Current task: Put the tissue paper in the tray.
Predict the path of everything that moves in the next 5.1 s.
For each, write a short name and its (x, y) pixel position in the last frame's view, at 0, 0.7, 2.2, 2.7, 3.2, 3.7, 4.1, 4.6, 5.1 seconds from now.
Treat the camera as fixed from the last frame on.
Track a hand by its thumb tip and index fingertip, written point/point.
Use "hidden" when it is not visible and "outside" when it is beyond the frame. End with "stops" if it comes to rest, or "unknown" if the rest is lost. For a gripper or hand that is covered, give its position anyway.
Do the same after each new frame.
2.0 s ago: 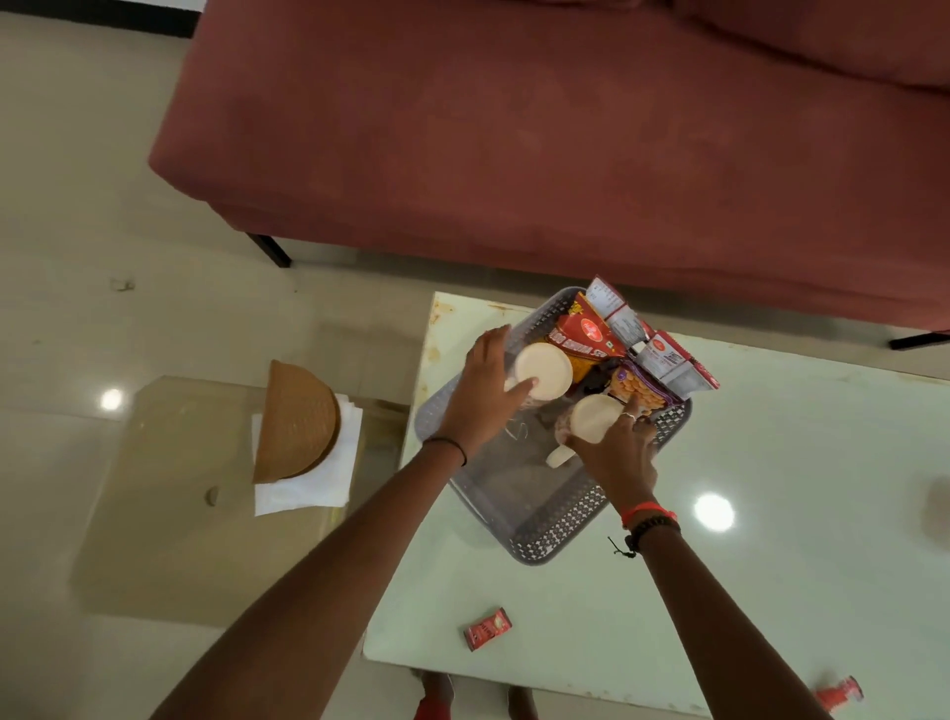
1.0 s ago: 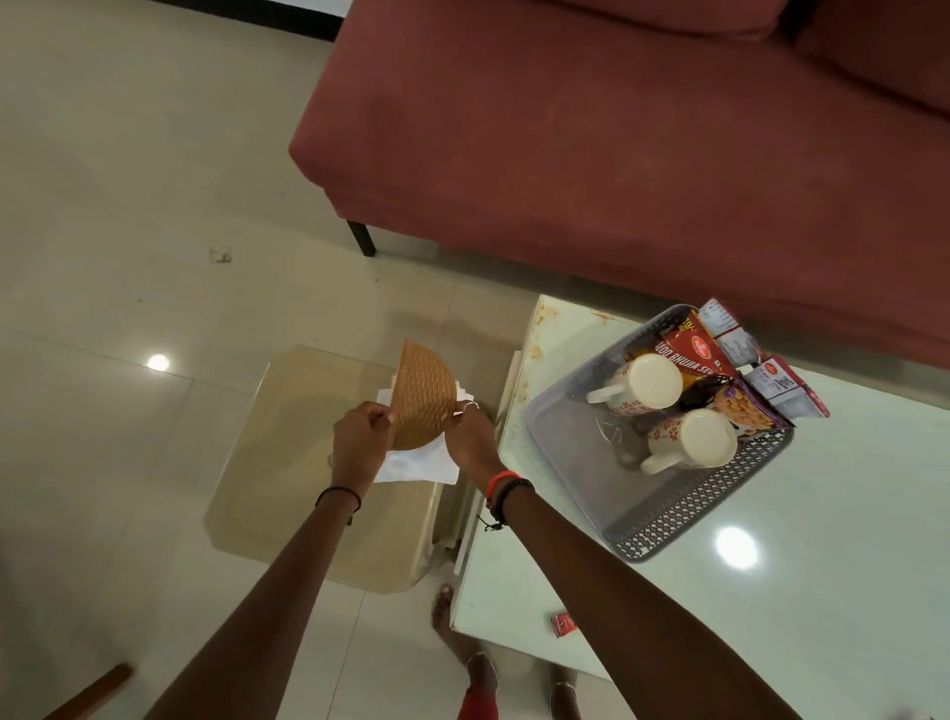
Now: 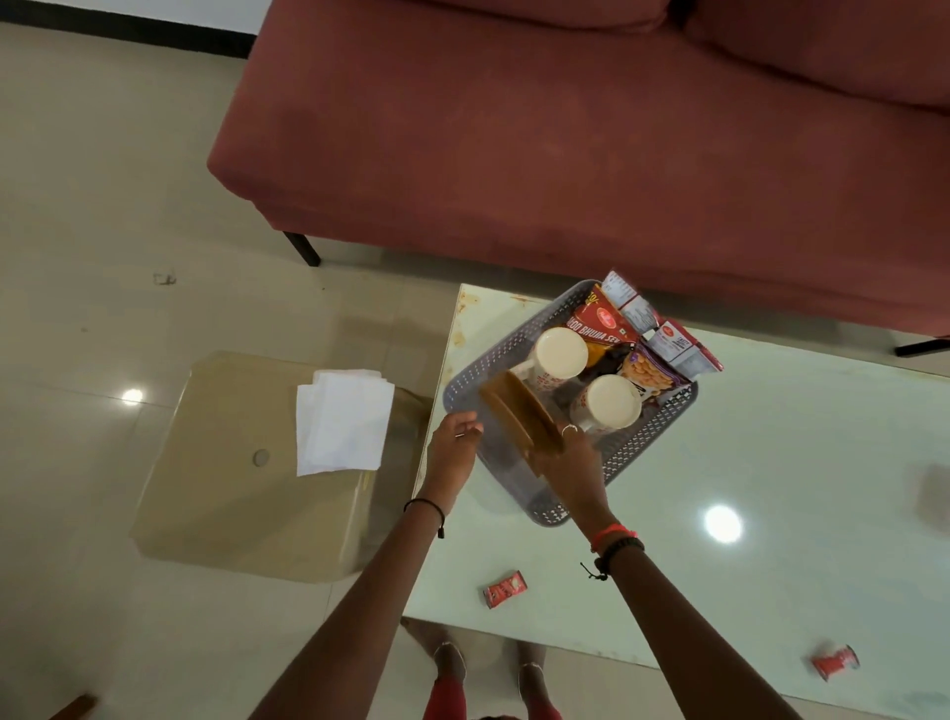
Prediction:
white tissue papers: (344, 423) (344, 423) (340, 417) (370, 433) (475, 480) (545, 503) (568, 474) (564, 483) (541, 472)
left hand: (478, 428)/(477, 418) (443, 439)/(447, 431) (317, 434)/(313, 439) (345, 427)/(369, 435) (465, 474)/(460, 443) (479, 470)/(515, 498) (519, 475)/(536, 485) (548, 499)/(560, 407) (498, 453)/(509, 439)
right hand: (534, 449)/(547, 438) (517, 448)/(534, 429) (349, 431)/(364, 426) (385, 445)/(382, 417) (504, 483)/(494, 444) (592, 481)/(587, 476) (585, 465)/(550, 461) (569, 474)/(569, 454) (559, 469)/(565, 460)

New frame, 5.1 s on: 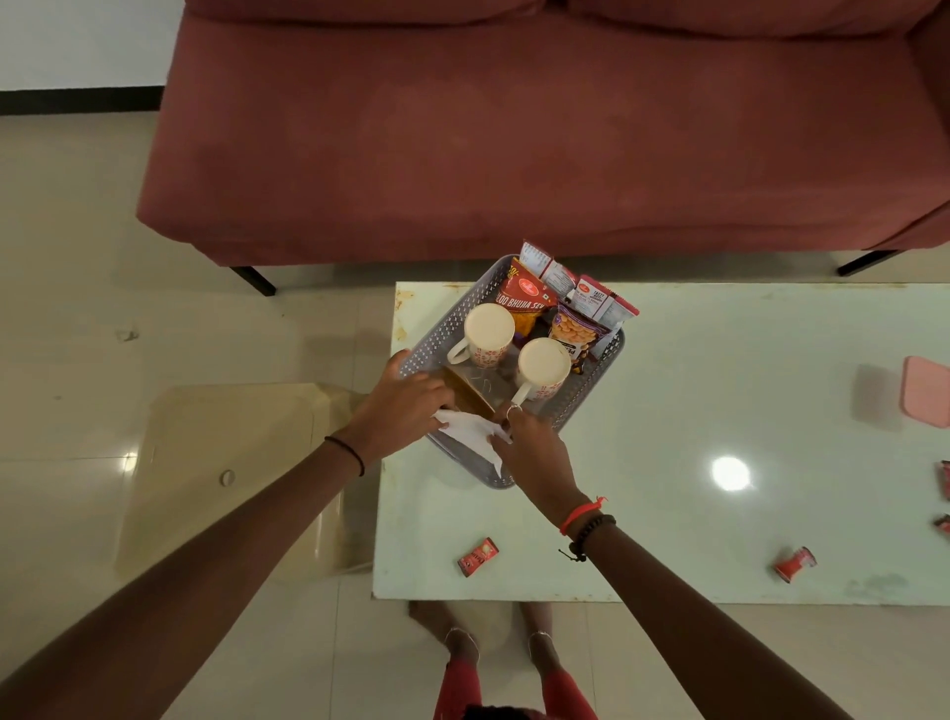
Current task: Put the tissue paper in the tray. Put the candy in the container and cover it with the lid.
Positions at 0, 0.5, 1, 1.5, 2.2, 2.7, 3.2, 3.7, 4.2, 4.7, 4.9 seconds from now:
brown semicircular napkin holder: (466, 395) (466, 395) (466, 395) (466, 395) (465, 404) (459, 412) (475, 452) (547, 516) (676, 574) (727, 504) (719, 467)
white tissue papers: (472, 435) (461, 398) (460, 398) (462, 396) (461, 400) (456, 407) (472, 448) (551, 520) (694, 584) (746, 504) (736, 466)
grey perforated plastic tray: (508, 371) (508, 371) (508, 371) (508, 371) (504, 369) (504, 382) (538, 439) (639, 527) (790, 596) (825, 518) (809, 481)
cream patterned mug: (488, 331) (488, 331) (488, 331) (488, 331) (487, 332) (492, 339) (534, 381) (646, 450) (799, 518) (831, 453) (817, 423)
cream patterned mug: (543, 365) (543, 365) (543, 365) (543, 365) (543, 364) (541, 383) (579, 451) (689, 553) (840, 632) (867, 549) (845, 511)
left hand: (433, 426)/(441, 412) (419, 389)/(441, 381) (424, 385)/(441, 382) (421, 396)/(427, 378) (438, 437)/(443, 434) (427, 440)/(433, 432) (434, 477)/(440, 468) (493, 541)/(493, 521) (624, 593)/(628, 571) (688, 504)/(677, 497) (683, 458)/(680, 460)
right hand: (490, 430)/(497, 421) (482, 410)/(485, 408) (490, 428)/(485, 420) (550, 306)/(556, 318) (572, 274)/(575, 285) (584, 299)/(588, 305) (670, 372)/(659, 380) (836, 479)/(809, 479) outside outside outside/(947, 465)

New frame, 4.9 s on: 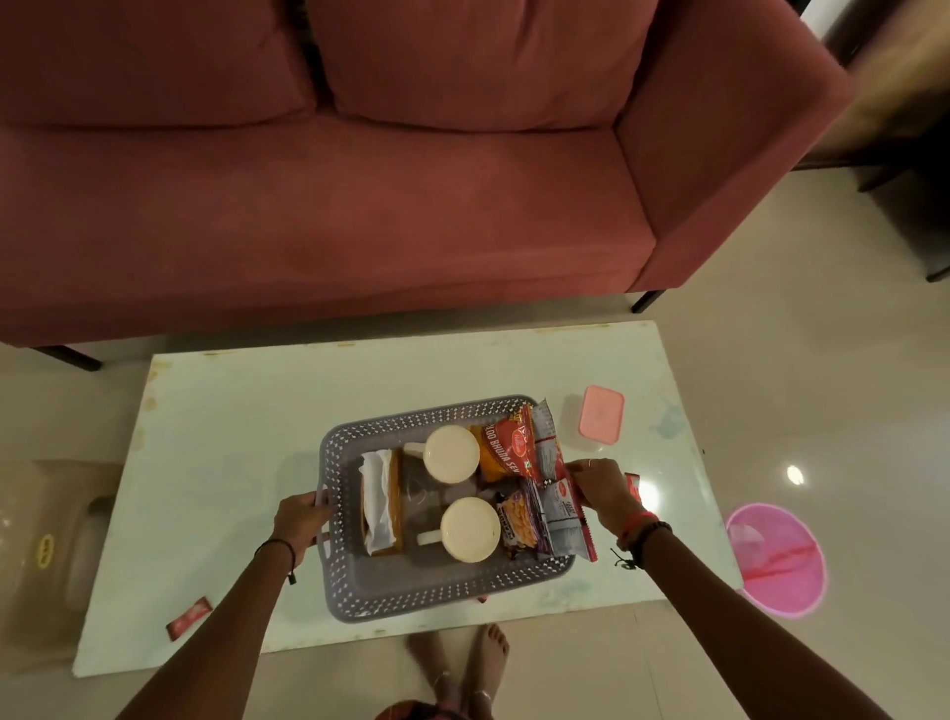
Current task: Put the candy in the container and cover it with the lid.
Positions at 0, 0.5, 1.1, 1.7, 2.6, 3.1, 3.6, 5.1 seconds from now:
brown semicircular napkin holder: (384, 502) (394, 465) (386, 457) stops
white tissue papers: (377, 500) (388, 462) (382, 452) stops
grey perforated plastic tray: (444, 506) (443, 470) (434, 460) stops
cream patterned mug: (451, 454) (453, 430) (445, 420) stops
cream patterned mug: (469, 530) (464, 494) (456, 481) stops
pink rectangular lid: (601, 414) (601, 414) (601, 414) (601, 414) (601, 414) (599, 416) (598, 417) (644, 444)
left hand: (340, 498)/(340, 500) (356, 463)/(356, 463) (349, 449)/(351, 449) (333, 453)/(323, 447) (591, 428)/(592, 422) (588, 417)/(581, 423) (592, 413)/(589, 417) (611, 464)/(599, 471)
right hand: (570, 479)/(559, 479) (551, 458)/(543, 457) (544, 450)/(535, 447) (564, 456)/(557, 452) (647, 428)/(639, 419) (612, 409)/(619, 392) (612, 407)/(621, 387) (660, 441)/(673, 435)

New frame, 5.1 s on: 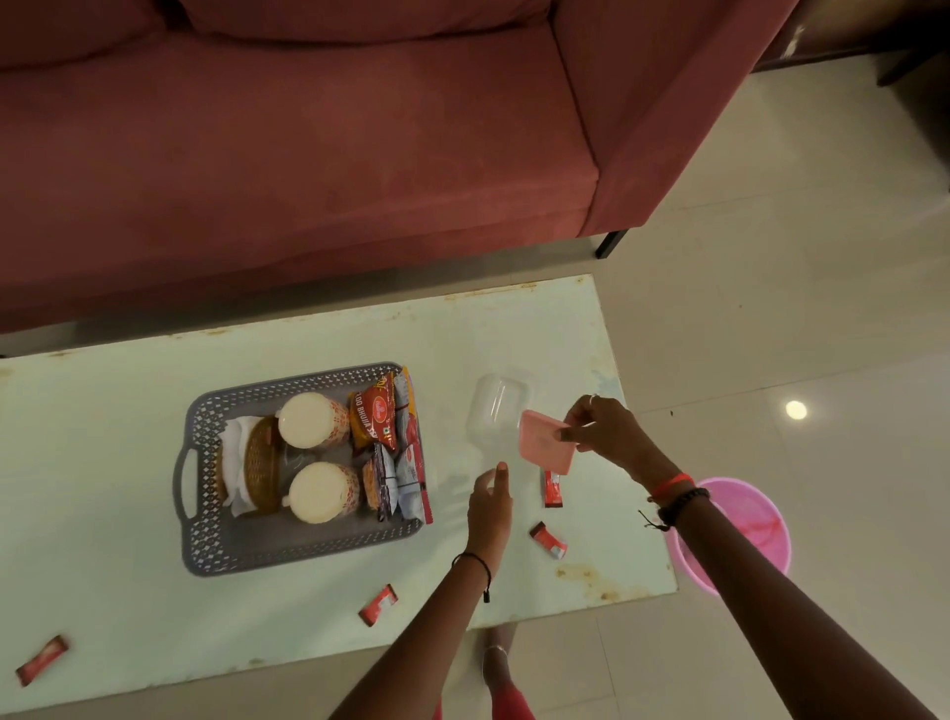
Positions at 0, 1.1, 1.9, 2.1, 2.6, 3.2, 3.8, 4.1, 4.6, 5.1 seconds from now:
pink rectangular lid: (546, 441) (568, 432) stops
red wrapped candy: (378, 604) (381, 594) (484, 519) (499, 443) (510, 397) stops
red wrapped candy: (552, 488) (552, 488) (547, 477) (547, 483) (558, 466) (533, 390) (522, 401) stops
red wrapped candy: (548, 540) (546, 531) (554, 484) (552, 490) (565, 473) (515, 413) stops
left hand: (503, 469)/(499, 473) (382, 602)/(364, 586) (495, 528)/(486, 520) (505, 454)/(498, 445) (512, 413)/(502, 394) (503, 448)/(488, 436) (434, 529)/(427, 509) (268, 597)/(262, 576) (54, 708)/(51, 675) (50, 652)/(43, 647)
right hand: (562, 439)/(576, 432) (548, 540)/(554, 525) (548, 479)/(557, 485) (551, 494)/(553, 493) (555, 463)/(565, 475) (527, 401)/(534, 409) (450, 439)/(445, 437) (313, 479)/(308, 470) (129, 570)/(121, 564) (120, 566)/(110, 567)

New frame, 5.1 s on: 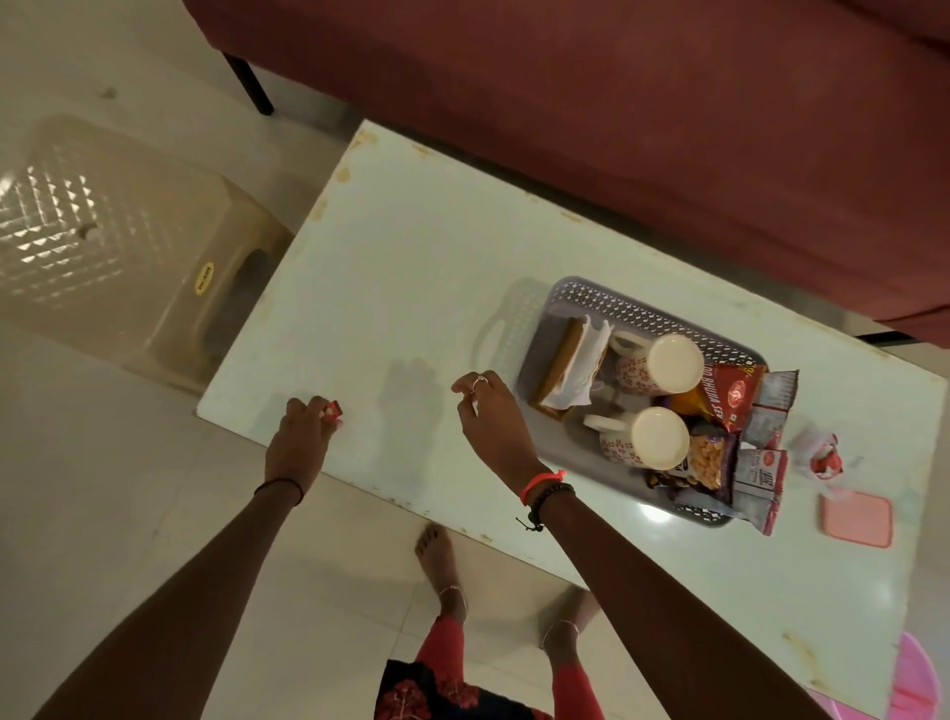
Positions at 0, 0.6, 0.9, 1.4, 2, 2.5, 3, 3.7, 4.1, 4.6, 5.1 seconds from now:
pink rectangular lid: (857, 518) (857, 518) (857, 518) (857, 518) (849, 513) (874, 540) (861, 486) (850, 474) (859, 484) (850, 485) (846, 482)
small clear plastic container: (818, 456) (818, 456) (818, 456) (818, 456) (824, 457) (827, 475) (830, 467) (835, 476) (839, 480) (830, 481) (827, 479)
red wrapped candy: (330, 413) (626, 421) (850, 471) outside outside outside hidden hidden hidden hidden hidden
left hand: (337, 422)/(326, 412) (599, 419)/(602, 406) (792, 454)/(778, 439) (885, 461)/(874, 459) (824, 454)/(811, 431) (826, 486)/(807, 452) (827, 491)/(823, 437) (841, 483)/(835, 439) (835, 482)/(848, 438) (834, 480)/(845, 437) (827, 476)/(807, 446)
right hand: (470, 396)/(453, 389) (720, 404)/(703, 396) (907, 488)/(889, 473) (904, 559)/(891, 527) (861, 539)/(879, 481) (895, 544)/(888, 542) (844, 494)/(886, 467) (840, 488)/(873, 468) (905, 484)/(889, 467) (890, 474)/(871, 469) (864, 506)/(872, 500)

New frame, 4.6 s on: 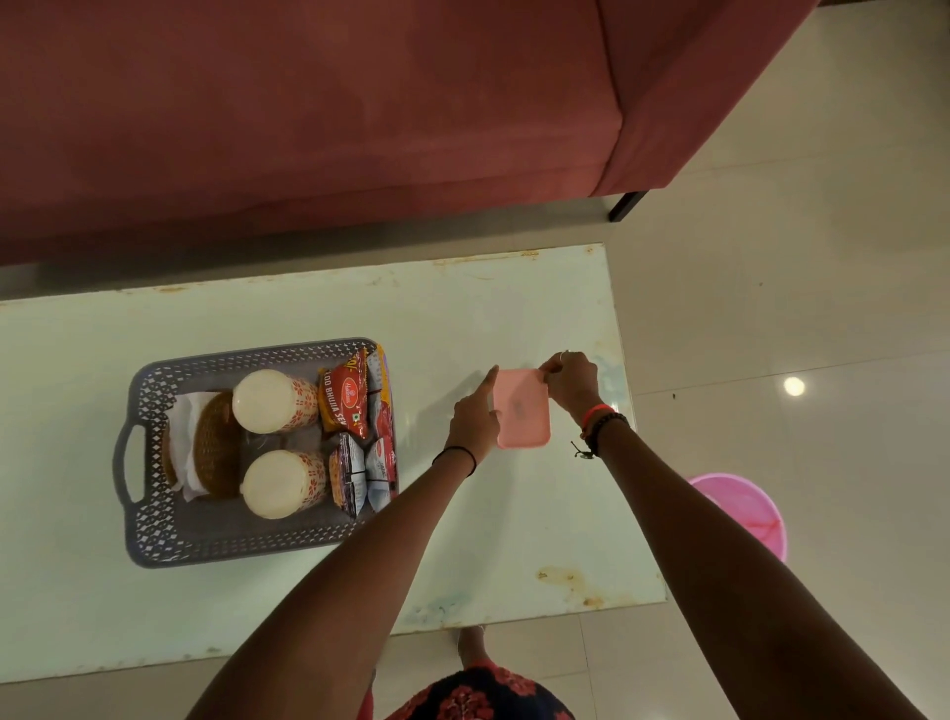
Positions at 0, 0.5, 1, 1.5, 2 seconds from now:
pink rectangular lid: (521, 407) (519, 406) (523, 408) (517, 408) (442, 425)
small clear plastic container: (512, 410) (510, 409) (511, 410) (505, 410) (429, 429)
left hand: (491, 416)/(493, 366) (491, 413)/(478, 388) (505, 432)/(499, 443) (514, 437)/(516, 467) (462, 464)/(470, 473)
right hand: (551, 377)/(542, 377) (537, 421)/(545, 411) (541, 424)/(553, 416) (542, 424)/(543, 415) (478, 445)/(473, 431)

